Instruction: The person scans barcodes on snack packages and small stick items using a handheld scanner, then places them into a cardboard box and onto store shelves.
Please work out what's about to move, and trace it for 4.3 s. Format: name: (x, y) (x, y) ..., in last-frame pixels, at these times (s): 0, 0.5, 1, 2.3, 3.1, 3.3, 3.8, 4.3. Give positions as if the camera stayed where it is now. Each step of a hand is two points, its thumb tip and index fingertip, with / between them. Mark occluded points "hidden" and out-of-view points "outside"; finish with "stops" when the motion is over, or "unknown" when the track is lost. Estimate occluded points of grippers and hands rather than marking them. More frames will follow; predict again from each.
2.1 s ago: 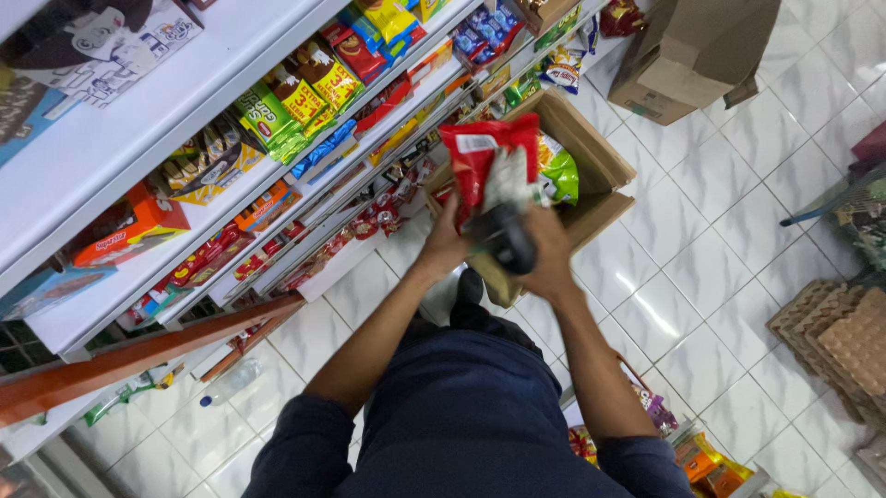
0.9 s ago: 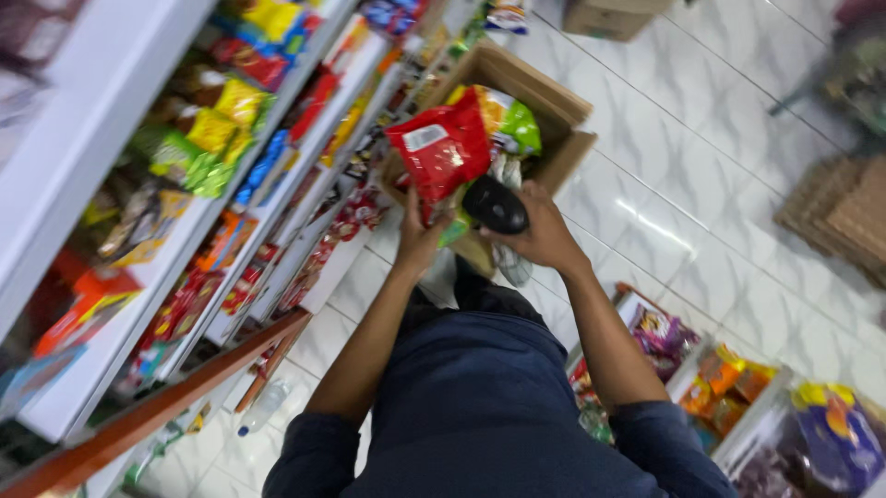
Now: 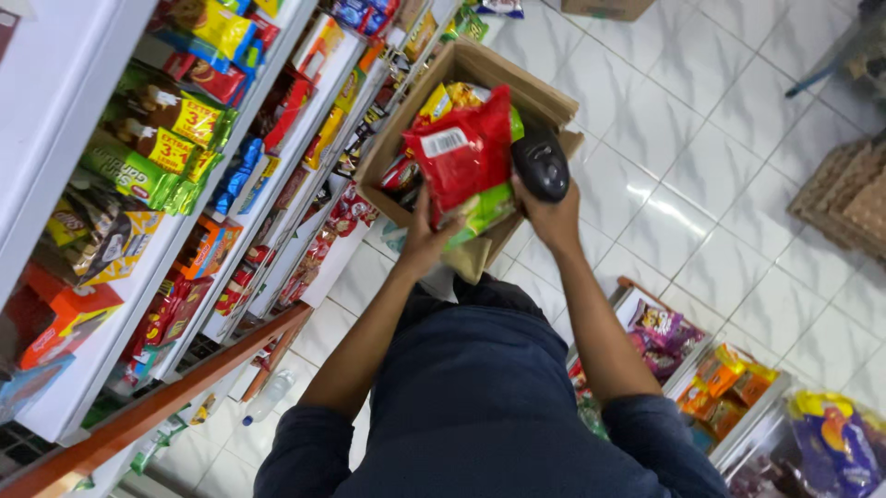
black handheld barcode scanner: (541, 166) (508, 167) (471, 185) outside hidden hidden hidden hidden
red French Fries snack bag: (464, 163) (443, 175) (426, 162) outside hidden hidden hidden hidden
left hand: (464, 220)/(436, 172) (444, 182)/(427, 162) (428, 177)/(408, 160) outside unknown
right hand: (514, 182)/(520, 181) (490, 183)/(506, 166) (455, 209)/(459, 202) outside unknown

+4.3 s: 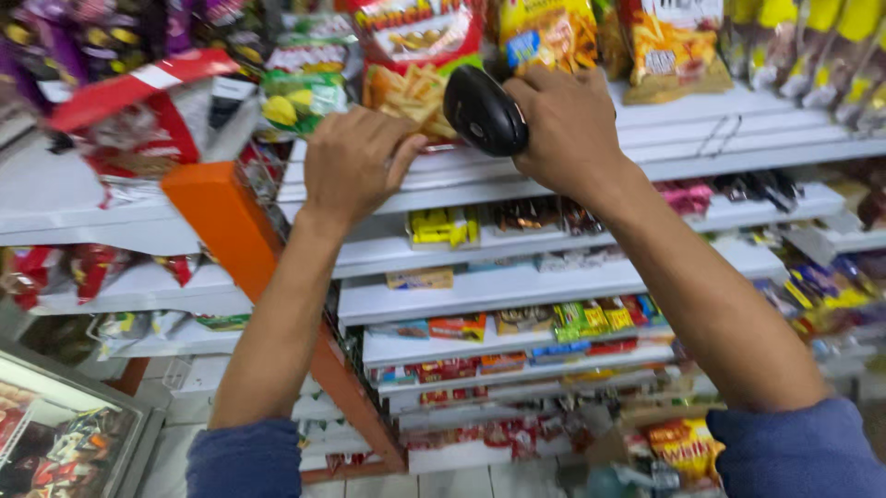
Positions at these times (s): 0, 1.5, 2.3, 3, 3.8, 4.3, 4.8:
black handheld barcode scanner: (485, 111) outside (851, 496) (812, 488) outside stops
left hand: (426, 140)/(409, 131) outside outside outside/(719, 497) outside/(720, 483) outside outside
right hand: (517, 134)/(506, 106) outside outside outside outside outside outside

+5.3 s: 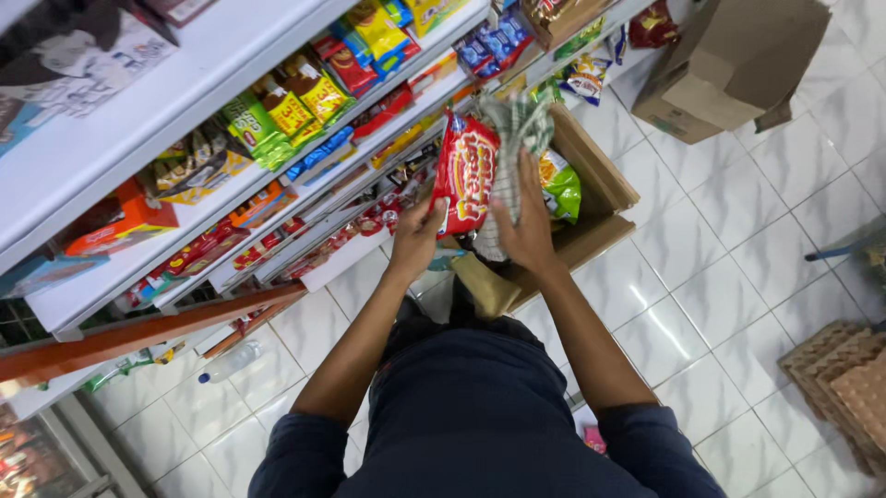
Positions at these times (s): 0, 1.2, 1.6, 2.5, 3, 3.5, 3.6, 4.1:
black handheld barcode scanner: (567, 176) (567, 176) (567, 176) (567, 176) (567, 193) (576, 182) (592, 162) (521, 221)
red French Fries snack bag: (467, 176) (349, 242) (394, 247) (587, 236) (601, 177) (577, 158) (546, 171) (416, 243)
green and white checkered cloth: (512, 159) (525, 216) (490, 200) (605, 253) (584, 251) stops
left hand: (442, 204)/(453, 195) (404, 227)/(377, 192) (455, 258)/(433, 210) (521, 240)/(488, 209) (530, 220)/(493, 194) (509, 214)/(487, 191) (491, 218)/(469, 191) (425, 249)/(405, 215)
right hand: (495, 199)/(519, 155) (511, 227)/(526, 200) (439, 261)/(451, 221) (590, 262)/(589, 254) (566, 203)/(559, 185) (582, 197)/(596, 183) (607, 186)/(624, 185) (515, 260)/(500, 223)

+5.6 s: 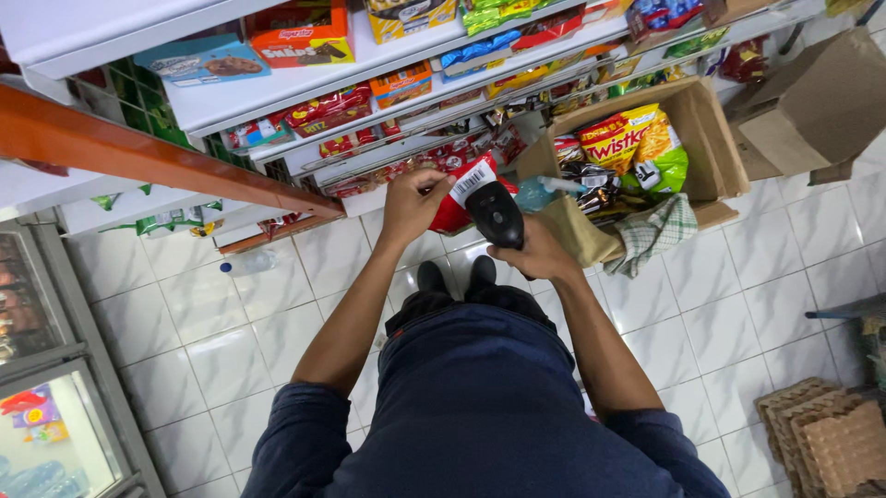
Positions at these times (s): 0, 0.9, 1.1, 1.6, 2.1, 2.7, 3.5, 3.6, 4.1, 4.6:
black handheld barcode scanner: (496, 214) (695, 158) (748, 130) outside hidden hidden outside outside (650, 213) (672, 184)
red French Fries snack bag: (464, 196) (607, 111) (640, 69) outside hidden hidden hidden hidden hidden hidden
left hand: (453, 178)/(450, 179) (545, 148)/(548, 99) (562, 120)/(564, 68) outside unknown
right hand: (493, 250)/(496, 231) (622, 191)/(654, 128) (657, 160)/(710, 93) outside unknown

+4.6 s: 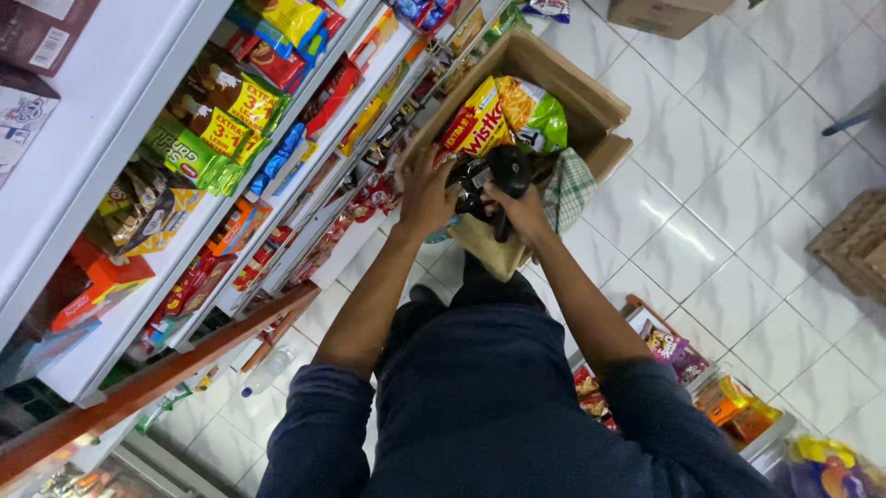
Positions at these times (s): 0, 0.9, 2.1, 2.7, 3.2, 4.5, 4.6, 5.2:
black handheld barcode scanner: (508, 170) (540, 113) (567, 127) (560, 123) (538, 161) (505, 149) (501, 139) (506, 162)
green and white checkered cloth: (568, 190) (568, 190) (568, 190) (568, 190) (568, 190) (496, 100) (489, 87) (485, 114)
yellow and black Twistko snack bag: (479, 122) (495, 116) (492, 160) (471, 156) (473, 146) (462, 175) (458, 171) (443, 141)
left hand: (456, 190)/(452, 160) (455, 173)/(447, 149) (466, 159)/(414, 130) (449, 158)/(438, 144) (459, 160)/(441, 139) (460, 160)/(451, 148) (450, 159)/(444, 152) (429, 152)/(417, 141)
right hand: (486, 188)/(486, 179) (515, 124)/(514, 114) (514, 155)/(530, 132) (522, 143)/(534, 131) (512, 193)/(515, 176) (494, 164)/(509, 122) (485, 159)/(506, 102) (473, 180)/(489, 157)

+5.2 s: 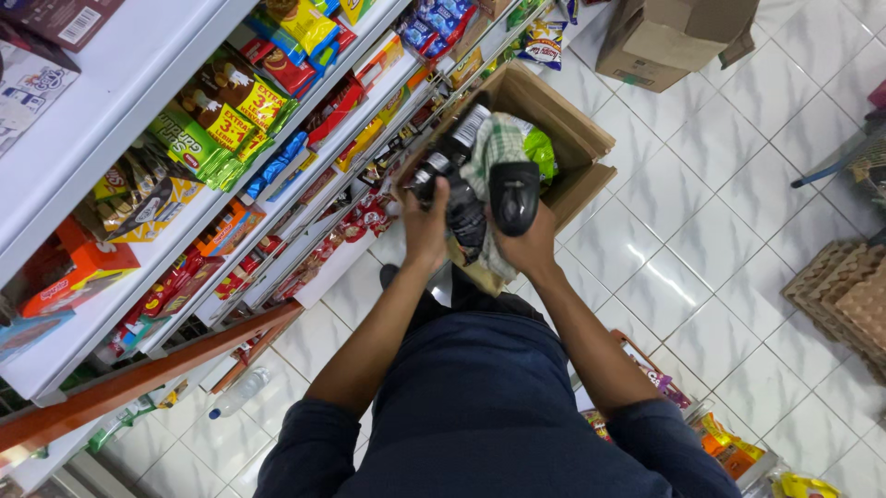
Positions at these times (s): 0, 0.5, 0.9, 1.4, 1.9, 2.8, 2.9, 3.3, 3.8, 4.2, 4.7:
black handheld barcode scanner: (514, 196) (513, 224) (555, 200) (583, 198) (544, 211) (605, 215) (625, 212) (633, 224) (634, 229) (601, 204) (598, 184)
green and white checkered cloth: (496, 149) (498, 181) (518, 252) (531, 232) (511, 176) (563, 210) (590, 203) (583, 217) (592, 209) stops
yellow and black Twistko snack bag: (453, 173) (439, 171) (466, 187) (480, 199) (483, 156) (481, 177) (485, 180) (504, 201) (517, 209) (545, 186) (490, 182)
left hand: (440, 183)/(428, 172) (409, 176)/(416, 167) (427, 170)/(431, 160) (449, 160)/(449, 153) (474, 194)/(459, 154) (441, 173)/(452, 162) (445, 179)/(457, 167) (460, 190)/(480, 184) (480, 200)/(485, 191) (510, 199)/(514, 175) (465, 189)/(451, 168)
right hand: (481, 212)/(498, 190) (499, 241)/(513, 205) (526, 225)/(541, 195) (541, 226)/(548, 192) (502, 228)/(517, 206) (586, 233)/(605, 212) (601, 228)/(618, 214) (607, 240)/(610, 237) (604, 237)/(623, 228) (551, 219)/(572, 209) (559, 207)/(567, 190)

